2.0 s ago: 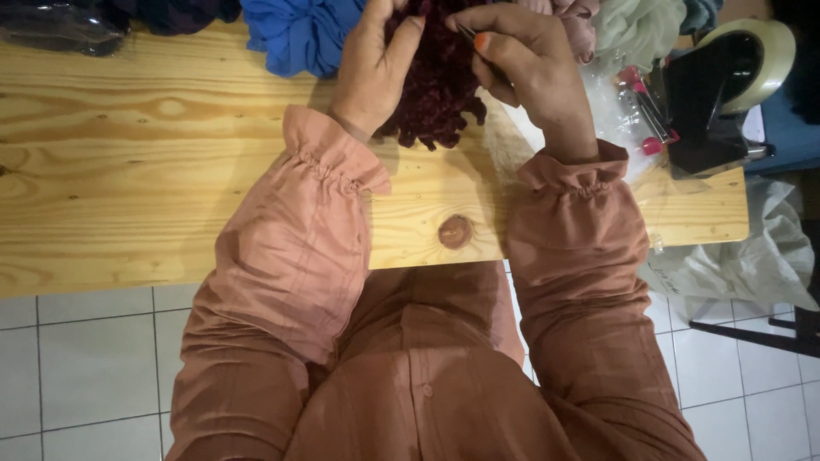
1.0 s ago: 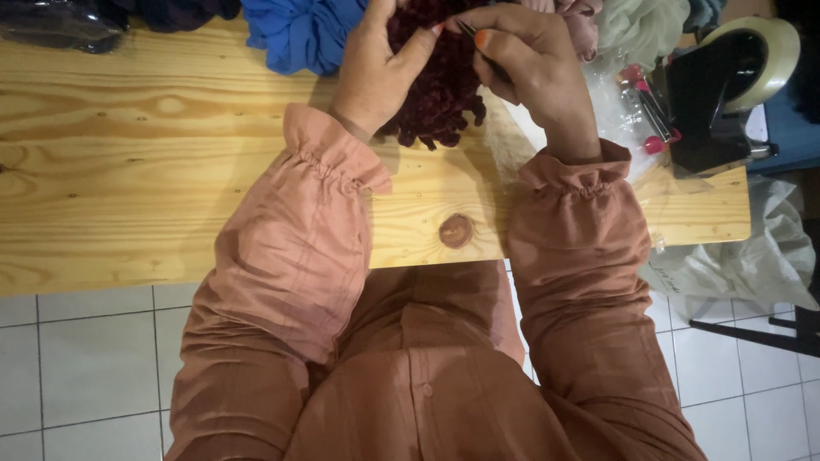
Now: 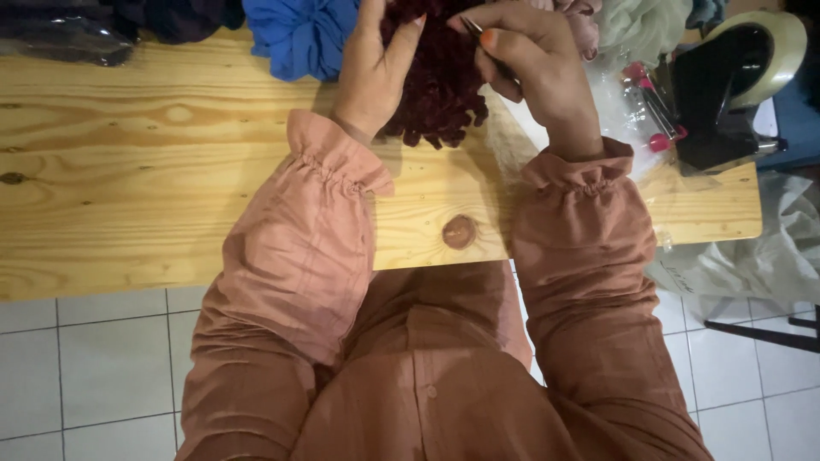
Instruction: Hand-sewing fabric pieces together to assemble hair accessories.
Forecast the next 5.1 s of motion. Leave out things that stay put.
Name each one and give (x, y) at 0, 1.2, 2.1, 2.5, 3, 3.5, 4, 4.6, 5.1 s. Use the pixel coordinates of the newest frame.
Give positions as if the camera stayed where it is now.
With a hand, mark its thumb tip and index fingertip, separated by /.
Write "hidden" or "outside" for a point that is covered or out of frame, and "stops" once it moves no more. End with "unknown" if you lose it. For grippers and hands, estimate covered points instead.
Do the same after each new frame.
left hand: (416, 14)/outside (419, 54)/(424, 43) (437, 55)/(418, 42) (433, 60)/(422, 38) (430, 68)/(422, 45) (430, 63)/(443, 45) (432, 62)/(437, 42) (442, 40)/(407, 38) (417, 28)/(399, 30)
right hand: (483, 32)/(453, 26) (494, 33)/(460, 21) (485, 39)/(458, 38) (475, 35)/(452, 39) (491, 23)/(471, 42) (500, 28)/(528, 62) (494, 20)/(469, 33) (481, 37)/(452, 34) (488, 26)/(466, 30)

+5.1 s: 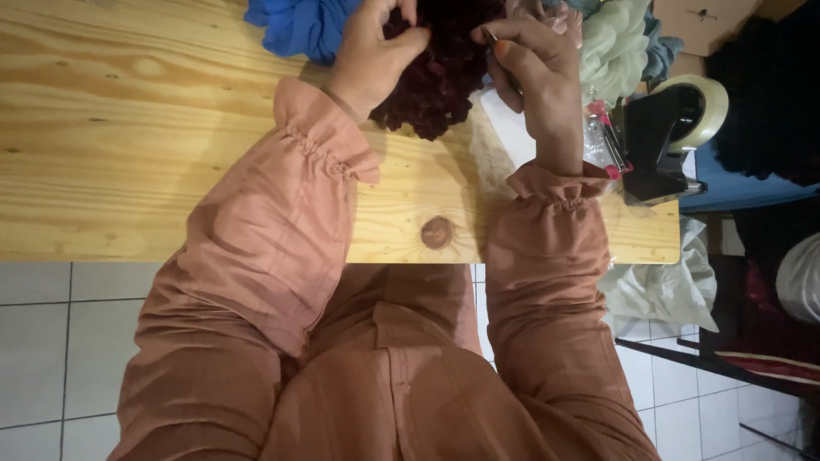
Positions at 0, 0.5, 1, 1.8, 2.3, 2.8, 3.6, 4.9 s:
maroon ruffled fabric scrunchie: (438, 67) (426, 73) (439, 77) (434, 83) (446, 86) stops
small metal thread snips: (505, 61) (472, 72) (494, 65) (465, 73) (502, 66) (504, 66) (507, 66) (517, 74)
left hand: (422, 30)/(407, 28) (435, 18)/(422, 23) (431, 42)/(417, 22) (436, 31)/(408, 35) (441, 49)/(431, 4) (441, 50)/(442, 13) (449, 47)/(412, 58) (432, 41)/(422, 1)
right hand: (499, 40)/(475, 40) (471, 65)/(451, 36) (494, 58)/(465, 43) (468, 74)/(444, 50) (494, 40)/(507, 92) (497, 42)/(505, 79) (499, 43)/(511, 87) (507, 43)/(513, 82)

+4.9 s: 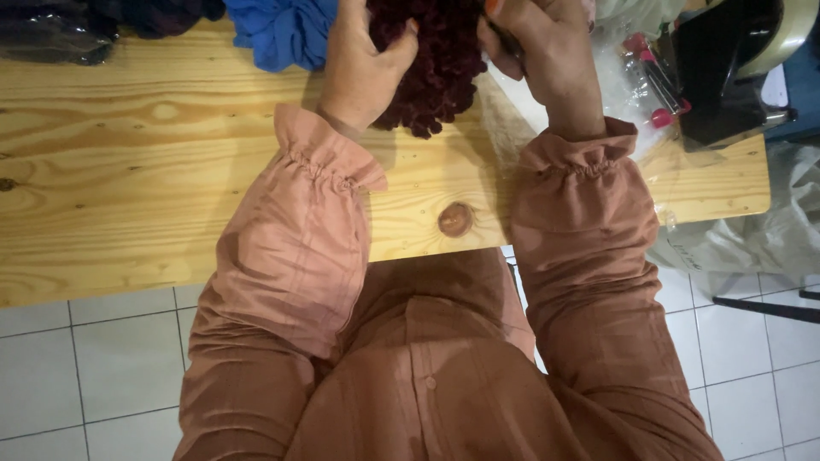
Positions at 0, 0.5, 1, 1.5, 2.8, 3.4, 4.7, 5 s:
maroon ruffled fabric scrunchie: (436, 61) (436, 63) (422, 66) (422, 66) (423, 69) (429, 70) (428, 47) (428, 39)
small metal thread snips: (505, 36) (495, 34) (454, 50) (459, 50) (457, 40) (477, 40) (501, 21) (492, 5)
left hand: (413, 19)/outside (403, 39)/(431, 14) outside/(391, 33) (409, 7)/(396, 21) (416, 7)/(414, 5) (421, 18)/(406, 27) outside/(398, 8) (414, 23)/(392, 2)
right hand: (487, 3)/(503, 45) (481, 4)/(496, 44) (455, 49)/(429, 21) (456, 47)/(424, 23) (455, 37)/(427, 18) (469, 24)/(442, 22) (495, 15)/outside (498, 5)/outside

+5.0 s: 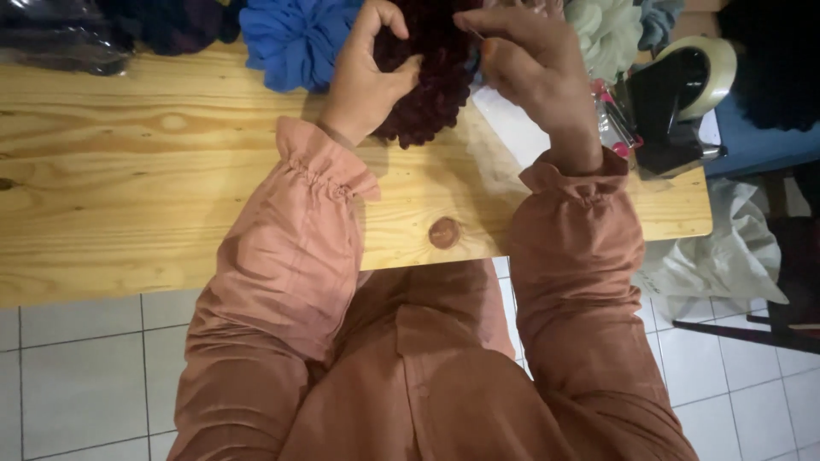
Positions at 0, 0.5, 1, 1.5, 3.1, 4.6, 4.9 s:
maroon ruffled fabric scrunchie: (428, 70) (443, 29) (430, 30) (420, 30) (419, 35) (420, 46) (423, 46)
small metal thread snips: (484, 46) outside outside outside (454, 5) (450, 4) hidden
left hand: (415, 57)/(399, 38) (428, 3)/outside (429, 10)/outside (402, 8)/outside (411, 13)/(394, 0) (399, 17)/(377, 28) (404, 13)/(395, 20)
right hand: (489, 46)/(460, 23) outside outside outside outside outside/(455, 11) (457, 1)/(484, 29)

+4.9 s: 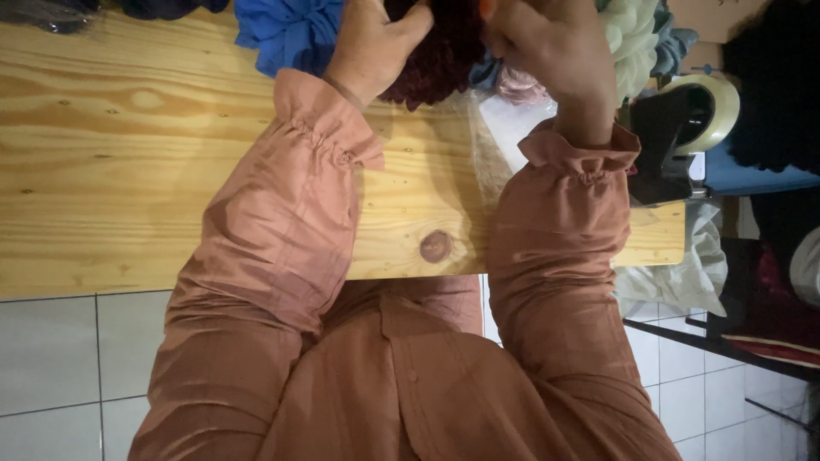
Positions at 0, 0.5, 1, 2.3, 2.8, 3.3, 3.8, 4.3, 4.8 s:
small metal thread snips: hidden hidden hidden outside (467, 32) (486, 8) (477, 17) (498, 0) (495, 3)
left hand: outside/(411, 7) (427, 13)/outside unknown
right hand: (487, 2)/(512, 40) outside/(525, 38) outside/(501, 17) (521, 3)/outside (481, 36)/outside (500, 16)/outside (491, 24)/(500, 27) (512, 18)/(511, 28) (528, 23)/(549, 38)

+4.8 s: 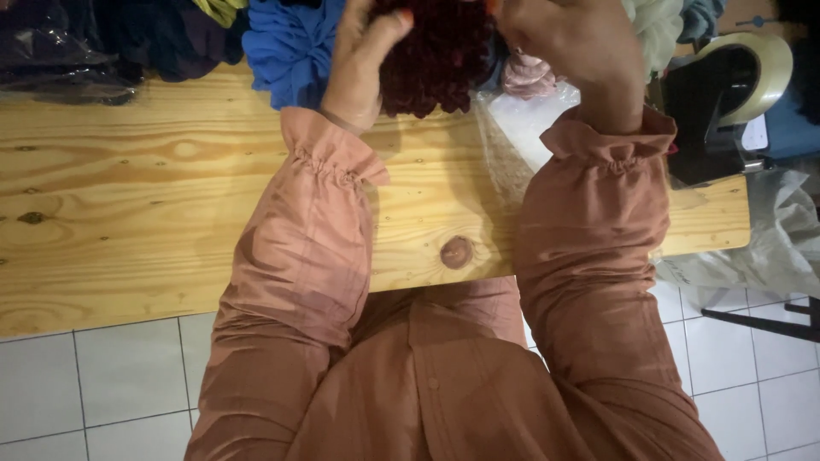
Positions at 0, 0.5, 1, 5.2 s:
maroon ruffled fabric scrunchie: (433, 51) (434, 53) (425, 60) (410, 61)
small metal thread snips: (478, 13) (476, 16) (445, 52) hidden
left hand: (403, 12)/outside (413, 16)/(395, 13) (406, 8)/(393, 27) (378, 32)/(361, 14)
right hand: (517, 24)/(539, 35) (495, 13)/(468, 9) (462, 52)/(423, 16) (486, 27)/(522, 51)

